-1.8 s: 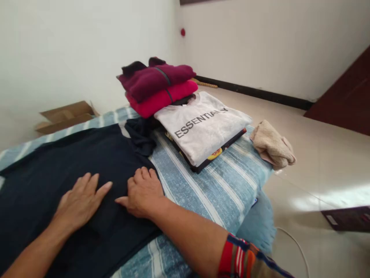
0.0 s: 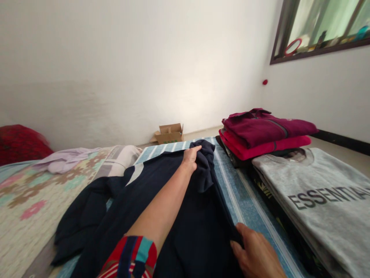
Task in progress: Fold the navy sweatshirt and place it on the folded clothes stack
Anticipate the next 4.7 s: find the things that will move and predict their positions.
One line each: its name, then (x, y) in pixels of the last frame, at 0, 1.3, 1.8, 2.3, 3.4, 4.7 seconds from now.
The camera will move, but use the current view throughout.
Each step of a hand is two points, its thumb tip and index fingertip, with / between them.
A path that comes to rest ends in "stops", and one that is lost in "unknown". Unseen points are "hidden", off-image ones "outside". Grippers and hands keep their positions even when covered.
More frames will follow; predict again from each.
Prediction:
navy sweatshirt: (159, 216) (150, 205) (152, 206) (153, 212) (141, 248) (137, 251)
left hand: (202, 146)/(200, 147) (199, 157)/(200, 157) (202, 158)/(201, 157) (204, 162)/(203, 163) outside/(184, 275) outside

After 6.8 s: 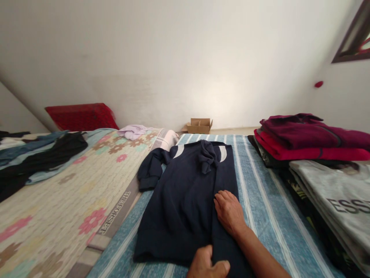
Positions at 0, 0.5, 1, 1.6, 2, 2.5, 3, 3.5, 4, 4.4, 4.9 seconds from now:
navy sweatshirt: (190, 193) (189, 193) (189, 192) (192, 187) (192, 187) (192, 187) (192, 187) (192, 187) (192, 183) stops
right hand: (216, 199)/(214, 202) (216, 199)/(215, 203) (217, 199)/(215, 202) (218, 194)/(218, 196) (219, 194)/(219, 194) (218, 193)/(219, 196) (217, 196)/(217, 199) (217, 198)/(215, 201) (216, 204)/(211, 197) stops

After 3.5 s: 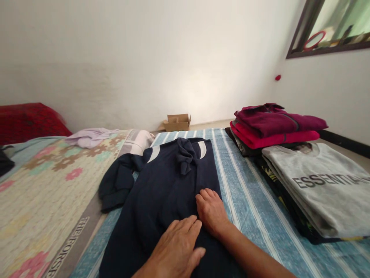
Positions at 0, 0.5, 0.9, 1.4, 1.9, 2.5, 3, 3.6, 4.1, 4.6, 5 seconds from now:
navy sweatshirt: (166, 199) (170, 192) (171, 190) (171, 188) (172, 187) (172, 190) (171, 187) stops
left hand: (197, 251)/(204, 227) (185, 179)/(181, 178) (177, 167)/(177, 165) (144, 157)/(148, 154) (133, 155)/(126, 159) (116, 169)/(113, 169) (115, 164)/(113, 162) (114, 167)/(109, 166) (177, 171)/(178, 171) (174, 170)/(175, 169) (171, 173)/(176, 173)
right hand: (200, 201)/(198, 204) (199, 208)/(193, 200) (197, 210)/(192, 202) (197, 207)/(192, 202) (199, 203)/(193, 200) (199, 205)/(193, 201) (191, 168)/(188, 167) (195, 167)/(192, 164) (194, 166)/(191, 165) (196, 168)/(193, 168) (197, 170)/(195, 169)

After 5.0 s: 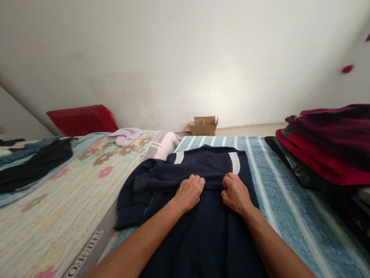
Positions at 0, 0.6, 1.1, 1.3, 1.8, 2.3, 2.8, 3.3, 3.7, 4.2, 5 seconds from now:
left hand: (195, 188)/(201, 188) (195, 197)/(195, 196) (195, 192)/(189, 192) (186, 174)/(184, 175) (192, 163)/(193, 163) (171, 176)/(167, 173) (155, 169)/(148, 172) (144, 184)/(136, 186) (151, 188)/(148, 180) (143, 187)/(142, 183) (145, 181)/(140, 173)
right hand: (228, 191)/(226, 190) (225, 192)/(219, 190) (222, 195)/(215, 194) (221, 194)/(213, 193) (218, 193)/(208, 191) stops

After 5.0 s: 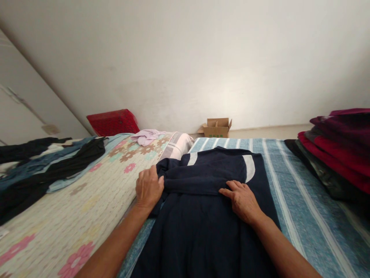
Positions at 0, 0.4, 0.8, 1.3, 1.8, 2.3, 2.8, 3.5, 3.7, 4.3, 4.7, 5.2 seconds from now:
navy sweatshirt: (208, 210) (208, 208) (208, 207) (208, 207) (207, 205) (207, 201) (207, 201) (207, 201) (207, 201) (206, 207) (206, 207) (209, 205)
left hand: (163, 176)/(159, 169) (193, 190)/(190, 191) (192, 176)/(189, 174) (192, 163)/(192, 164) (192, 163)/(194, 165) (223, 171)/(222, 164) (230, 169)/(228, 161) (218, 174)/(211, 165) (218, 174)/(210, 166) (182, 173)/(177, 163) (175, 175)/(171, 174) (196, 165)/(189, 168)
right hand: (233, 196)/(219, 191) (232, 196)/(218, 190) (232, 196)/(218, 191) (226, 195)/(218, 194) (225, 194)/(219, 195) (223, 193)/(219, 194) (224, 193)/(218, 194) (224, 192)/(219, 194) (224, 193)/(219, 195) (226, 195)/(218, 196) stops

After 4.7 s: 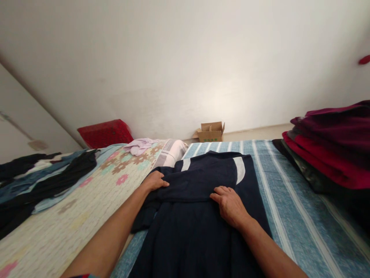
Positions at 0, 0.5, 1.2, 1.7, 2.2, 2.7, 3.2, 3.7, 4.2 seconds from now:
navy sweatshirt: (200, 214) (200, 212) (200, 211) (202, 215) (205, 218) (205, 227) (203, 237) (203, 246) (203, 246)
left hand: (168, 184)/(165, 183) (186, 173)/(179, 177) (251, 275)/(247, 256) outside (249, 235)/(238, 206) (253, 236)/(239, 206) (253, 237)/(240, 206) (255, 238)/(241, 207) (255, 241)/(241, 207)
right hand: (219, 199)/(212, 202) (221, 200)/(209, 194) (234, 180)/(235, 171) (238, 182)/(239, 170) (239, 182)/(240, 170) (242, 183)/(238, 171) outside outside outside

